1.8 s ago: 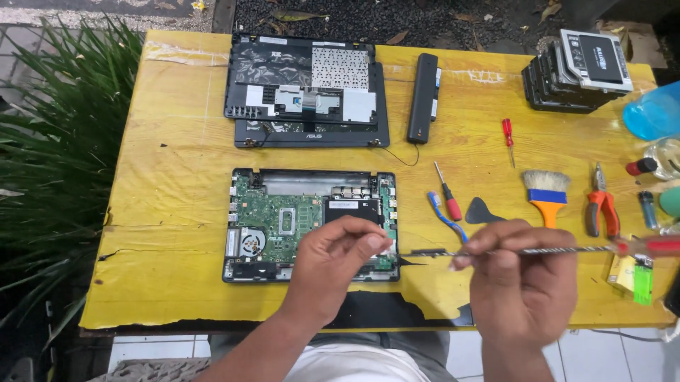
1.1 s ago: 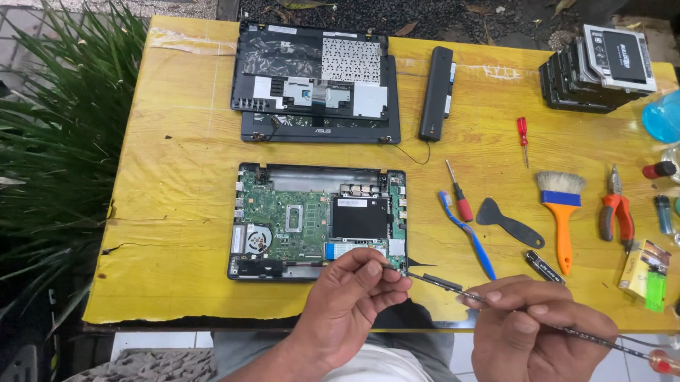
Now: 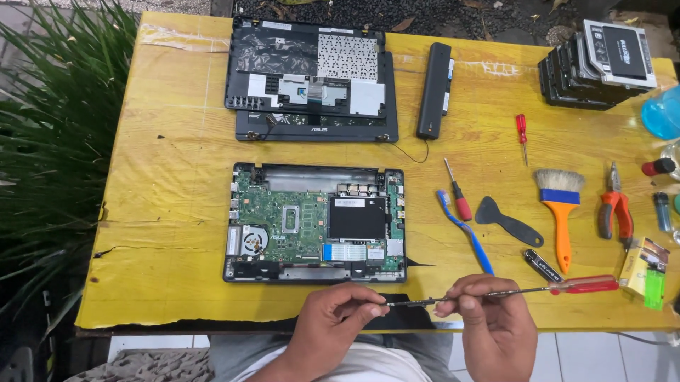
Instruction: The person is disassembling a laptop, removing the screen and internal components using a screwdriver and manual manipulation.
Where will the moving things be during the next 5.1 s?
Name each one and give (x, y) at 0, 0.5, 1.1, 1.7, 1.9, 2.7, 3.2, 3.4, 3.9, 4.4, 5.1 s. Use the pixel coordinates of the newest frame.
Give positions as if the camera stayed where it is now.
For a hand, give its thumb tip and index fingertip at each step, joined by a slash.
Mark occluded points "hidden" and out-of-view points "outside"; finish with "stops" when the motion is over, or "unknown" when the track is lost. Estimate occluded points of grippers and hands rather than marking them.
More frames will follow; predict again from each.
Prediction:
long red-handled screwdriver: (510, 293) (538, 278) (515, 273) (475, 262) (468, 264) (463, 246) (460, 241) (456, 243) (468, 240) (546, 278) (534, 291)
left hand: (380, 307)/(383, 302) (361, 299)/(368, 297) (360, 303)/(368, 299) (361, 301)/(369, 297) (379, 281)/(389, 268) (421, 256)/(424, 259) (416, 247)/(423, 257) (418, 255)/(427, 258) (406, 245)/(421, 244) (421, 303)/(432, 296) (428, 335)/(431, 331)
right hand: (465, 295)/(469, 296) (493, 272)/(498, 273) (464, 266)/(466, 265) (419, 261)/(431, 264) (407, 263)/(428, 264) (413, 257)/(428, 250) (426, 255)/(437, 247) (427, 251)/(436, 247) (433, 248)/(440, 246) (513, 282)/(520, 277) (533, 294)/(522, 285)

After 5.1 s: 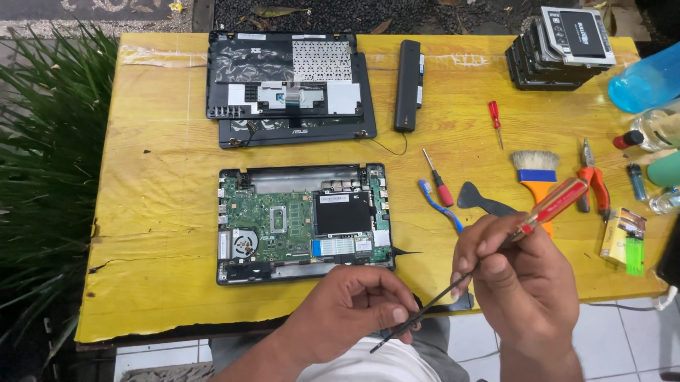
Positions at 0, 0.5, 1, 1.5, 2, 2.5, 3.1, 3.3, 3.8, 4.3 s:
long red-handled screwdriver: (494, 255) (492, 260) (472, 273) (455, 269) (463, 274) (460, 273) (469, 279) (473, 281) (501, 236) (459, 191)
left hand: (408, 311)/(412, 308) (407, 314)/(408, 310) (363, 295)/(364, 302) (342, 303)/(341, 299) (346, 305)/(349, 302) (349, 309)/(352, 304) (354, 305)/(357, 298) (356, 305)/(360, 292) (348, 288)/(348, 265) (344, 286)/(349, 276)
right hand: (492, 257)/(484, 251) (490, 264)/(485, 259) (477, 271)/(470, 270) (463, 266)/(447, 269) (462, 273)/(447, 276) (457, 274)/(441, 278) (458, 282)/(446, 281) (457, 281)/(448, 282) (463, 234)/(460, 236) (427, 194)/(424, 196)

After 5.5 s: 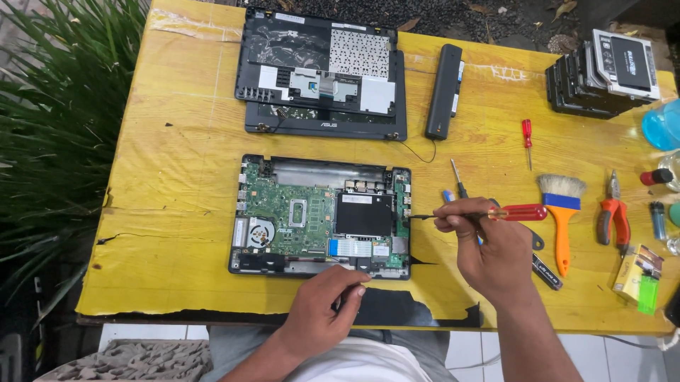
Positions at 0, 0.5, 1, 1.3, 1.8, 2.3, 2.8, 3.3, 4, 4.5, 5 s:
long red-handled screwdriver: (483, 214) (556, 295) (562, 321) (566, 318) (566, 286) (500, 210) (490, 207) (478, 209) (464, 193) (464, 193) (460, 200)
left hand: (360, 290)/(368, 279) (393, 270)/(393, 255) (396, 279)/(399, 277) (397, 282)/(400, 279) (393, 278)/(392, 248) (371, 291)/(378, 281) (370, 290)/(377, 279) (404, 236)/(412, 216) (433, 209)/(438, 210) (424, 205)/(437, 207) (419, 206)/(428, 216)
right hand: (456, 213)/(447, 214) (517, 280)/(509, 278) (548, 303)/(533, 310) (536, 298)/(529, 304) (521, 270)/(520, 269) (464, 209)/(461, 217) (457, 207)/(457, 216) (431, 211)/(449, 210) (431, 204)/(444, 196) (438, 204)/(443, 194) (435, 205)/(436, 200)

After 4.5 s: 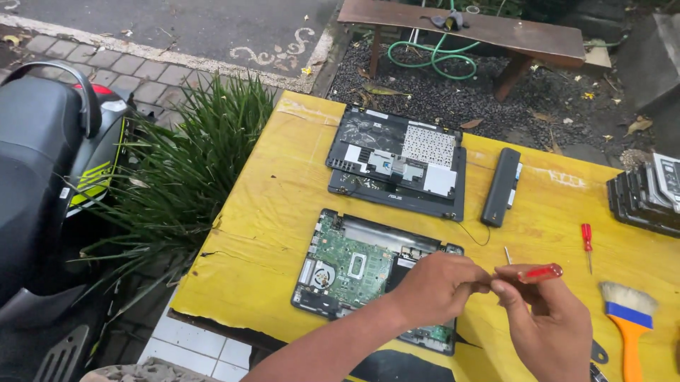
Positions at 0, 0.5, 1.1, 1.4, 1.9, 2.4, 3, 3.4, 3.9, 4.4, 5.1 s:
long red-handled screwdriver: (521, 278) (517, 283) (526, 279) (599, 331) (609, 370) (601, 370) (596, 360) (602, 367) (595, 369) (593, 369) outside
left hand: (481, 282)/(493, 287) (476, 281)/(484, 293) (471, 275)/(488, 266) (455, 317)/(470, 314) (476, 347)/(477, 337) (470, 341)/(470, 336) (436, 312)/(436, 311) (423, 319)/(422, 317) (420, 318)/(421, 316) (420, 320)/(423, 315) (420, 364)/(423, 361)
right hand: (494, 283)/(500, 276) (491, 282)/(493, 278) (506, 279)/(503, 276) (568, 322)/(556, 320) (575, 359)/(566, 355) (560, 351)/(560, 351) (561, 344)/(559, 343) (582, 360)/(575, 354) (570, 358)/(565, 352) (566, 358)/(559, 352) (474, 374)/(476, 373)

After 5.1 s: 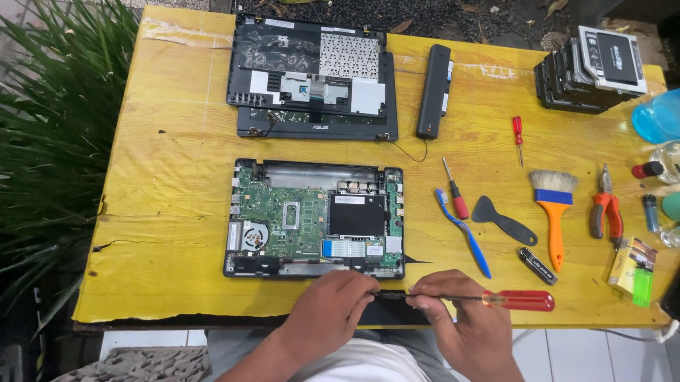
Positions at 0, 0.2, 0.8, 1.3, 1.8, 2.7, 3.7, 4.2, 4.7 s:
long red-handled screwdriver: (473, 298) (471, 288) (500, 247) (469, 230) (459, 231) (441, 224) (445, 223) (436, 224) (462, 238)
left hand: (369, 296)/(372, 292) (370, 299)/(376, 292) (334, 263)/(336, 247) (224, 229)/(223, 215) (334, 247)/(336, 225) (408, 233)/(410, 231) (412, 236)/(418, 233) (404, 228)/(418, 233) (320, 241)/(323, 218)
right hand: (419, 298)/(421, 295) (425, 291)/(427, 289) (449, 245)/(449, 245) (426, 234)/(429, 236) (400, 235)/(421, 237) (403, 228)/(415, 226) (417, 223)/(423, 223) (412, 234)/(414, 222) (431, 234)/(433, 236)

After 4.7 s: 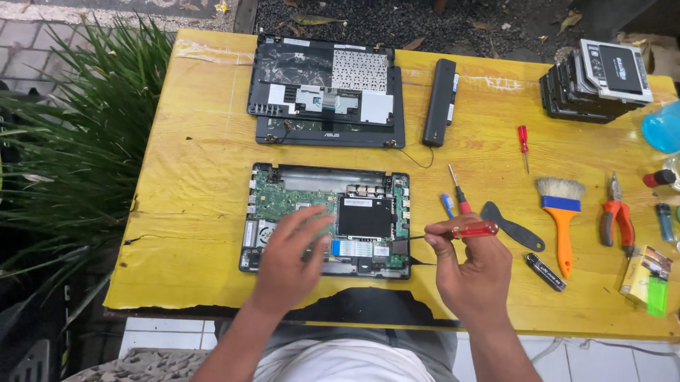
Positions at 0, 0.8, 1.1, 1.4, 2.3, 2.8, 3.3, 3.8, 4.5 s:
long red-handled screwdriver: (457, 232) (581, 252) (589, 246) (534, 246) (503, 198) (497, 172) stops
laptop keyboard top case: (321, 81) (321, 81) (321, 81) (321, 81) (321, 81) (321, 81) (325, 75) (177, 91) (180, 146)
left hand: (327, 237)/(331, 216) (253, 234)/(253, 216) (255, 235)/(253, 215) (254, 236)/(249, 212) (275, 141)/(279, 135) (247, 117)/(250, 105) (264, 83)/(266, 84) (133, 156)/(130, 151) (162, 226)/(161, 225)
right hand: (431, 232)/(432, 234) (586, 245)/(587, 234) (587, 240)/(587, 222) (533, 235)/(536, 225) (499, 187)/(507, 184) (398, 118)/(408, 102) (383, 108)/(393, 92) (388, 120)/(391, 101) (390, 150)/(392, 143)

